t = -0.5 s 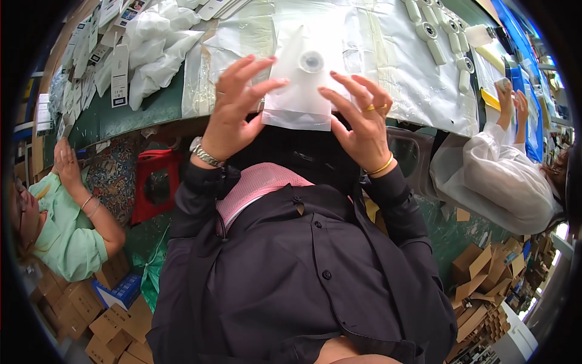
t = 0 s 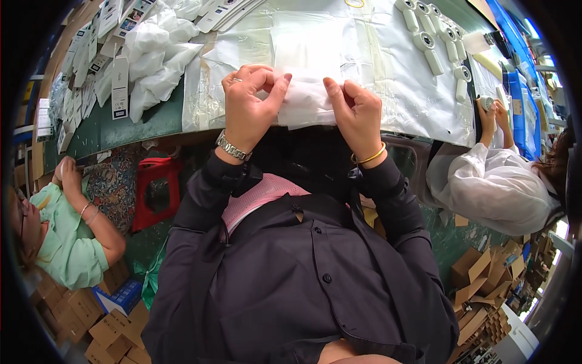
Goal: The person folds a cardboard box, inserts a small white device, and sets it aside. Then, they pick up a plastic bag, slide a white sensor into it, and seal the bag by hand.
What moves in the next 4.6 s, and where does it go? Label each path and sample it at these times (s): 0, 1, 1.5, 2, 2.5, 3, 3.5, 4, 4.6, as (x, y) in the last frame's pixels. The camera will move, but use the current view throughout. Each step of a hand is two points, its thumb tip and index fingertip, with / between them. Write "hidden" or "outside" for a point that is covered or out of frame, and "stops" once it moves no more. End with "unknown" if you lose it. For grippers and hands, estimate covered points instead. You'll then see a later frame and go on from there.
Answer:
white plastic bag with a device inside: (306, 96) (308, 73) (160, 51) (104, 126) (112, 126) stops
white handheld device with round head: (429, 52) (429, 52) (429, 52) (429, 52) (429, 52) (383, 66) (378, 86) (346, 109) (323, 118)
left hand: (285, 82)/(280, 85) (322, 95)/(303, 66) (166, 70)/(153, 65) (114, 124)/(105, 135) (100, 133)/(95, 135) (237, 93)/(232, 77) (285, 110)/(288, 90) (293, 111)/(293, 100) (298, 99)/(293, 95)
right hand: (325, 85)/(338, 100) (351, 82)/(354, 102) (350, 82)/(354, 103) (349, 83)/(353, 103) (428, 65)/(437, 57) (395, 89)/(390, 66) (392, 86)/(379, 67) (345, 126)/(346, 110) (324, 138)/(330, 120)

